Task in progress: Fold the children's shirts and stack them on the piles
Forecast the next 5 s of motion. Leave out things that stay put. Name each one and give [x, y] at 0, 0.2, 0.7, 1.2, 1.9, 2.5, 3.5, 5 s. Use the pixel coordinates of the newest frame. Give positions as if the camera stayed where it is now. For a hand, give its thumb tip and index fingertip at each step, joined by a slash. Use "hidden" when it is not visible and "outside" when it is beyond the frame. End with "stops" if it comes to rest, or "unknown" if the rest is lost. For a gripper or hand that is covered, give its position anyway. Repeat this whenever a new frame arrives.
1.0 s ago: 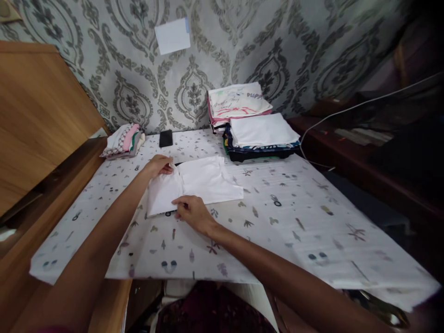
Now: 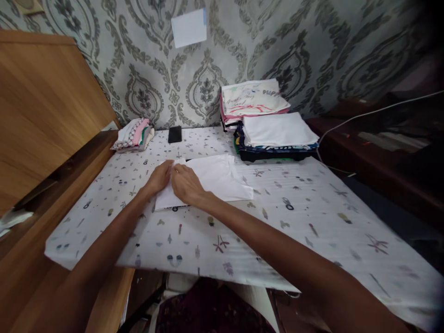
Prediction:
white shirt with black print: [210, 179] [209, 180] [211, 178] [212, 178] [211, 175] [225, 176] [216, 168] [219, 178]
right hand: [175, 179]/[170, 176] [172, 174]/[172, 167] [175, 175]/[174, 165] [175, 175]/[175, 166] [199, 149]/[185, 149] [226, 164]/[225, 160] [221, 163]/[214, 158] [219, 168]/[214, 159]

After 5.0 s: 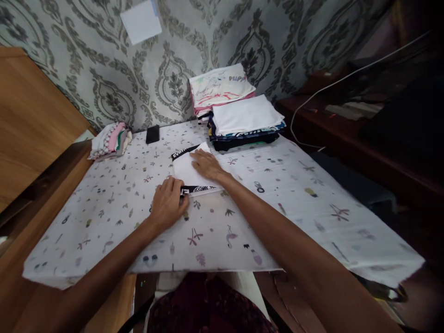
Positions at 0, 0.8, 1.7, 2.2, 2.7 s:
white shirt with black print: [191, 172] [192, 172] [168, 191] [223, 128] [237, 117]
left hand: [185, 195]/[183, 188] [180, 173]/[174, 175] [150, 200]/[148, 198] [191, 116]/[184, 116] [215, 112]/[210, 105]
right hand: [192, 162]/[188, 154] [201, 158]/[197, 151] [187, 172]/[189, 165] [261, 110]/[260, 113] [265, 102]/[271, 91]

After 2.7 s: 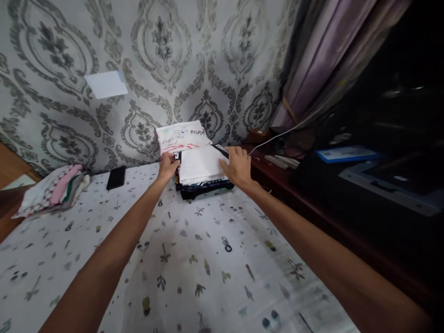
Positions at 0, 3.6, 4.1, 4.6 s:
white shirt with black print: [201, 163] [178, 182] stops
cream shirt with gray lettering: hidden [144, 277] [141, 280] [132, 294]
bundle of pink, checkered and green clothes: [54, 191] outside outside hidden
left hand: [180, 160]/[175, 154] [52, 255]/[68, 248] outside unknown
right hand: [220, 158]/[223, 149] [151, 264]/[158, 249] [154, 266]/[159, 252] [148, 277]/[153, 271]

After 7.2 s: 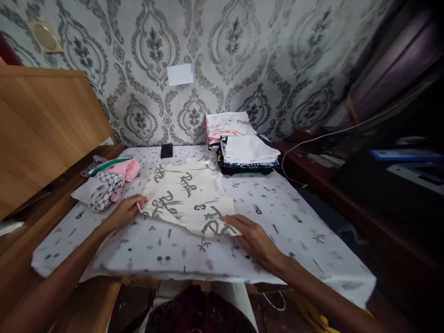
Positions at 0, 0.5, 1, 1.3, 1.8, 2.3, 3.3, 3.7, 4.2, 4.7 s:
cream shirt with gray lettering: [187, 197] [184, 201] [188, 206] [187, 206] [184, 198] [181, 205] stops
left hand: [143, 204]/[139, 211] [148, 194]/[153, 195] [176, 183]/[174, 175] [163, 176]/[160, 170] [160, 226]/[162, 223] [139, 239]/[135, 241] [209, 245]/[216, 230] [183, 252]/[196, 248] [192, 253]/[191, 261] [175, 212]/[180, 203]
right hand: [239, 232]/[218, 220] [233, 250]/[208, 239] [193, 188]/[187, 186] [197, 175]/[198, 170] [203, 257]/[194, 234] [218, 261]/[207, 252] [227, 231]/[213, 223] [234, 269]/[217, 260] [227, 253]/[225, 261] [196, 219]/[190, 207]

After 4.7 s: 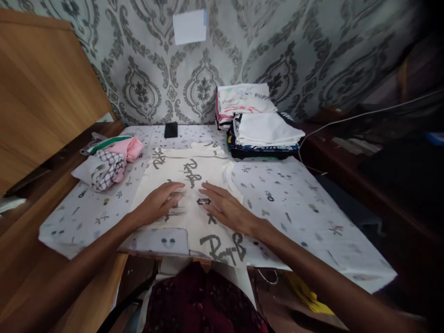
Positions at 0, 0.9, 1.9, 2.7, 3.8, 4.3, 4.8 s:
cream shirt with gray lettering: [189, 189] [189, 195] [191, 198] [188, 197] [188, 183] stops
left hand: [181, 197]/[186, 187] [161, 151]/[164, 151] [152, 169]/[157, 168] [156, 178]/[152, 165] [148, 189]/[142, 189] unknown
right hand: [204, 205]/[197, 192] [211, 143]/[213, 141] [235, 173]/[221, 172] [218, 182]/[215, 170] [231, 182]/[237, 186] [230, 188]/[225, 188] [231, 180]/[226, 181]

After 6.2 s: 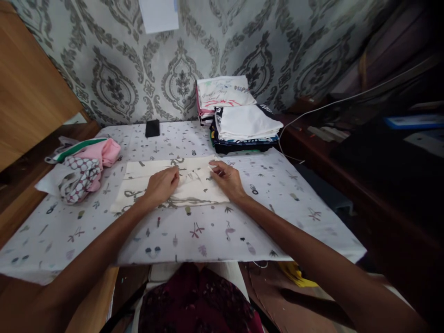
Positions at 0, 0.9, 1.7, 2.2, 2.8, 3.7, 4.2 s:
left hand: [176, 179]/[178, 180] [188, 193]/[189, 178] [126, 166]/[126, 163] [132, 164]/[128, 162] [166, 152]/[163, 150] [166, 155]/[165, 158] [169, 152]/[166, 156]
right hand: [211, 173]/[208, 164] [188, 188]/[188, 175] [144, 211]/[144, 205] [121, 200]/[115, 196] [169, 201]/[169, 187] stops

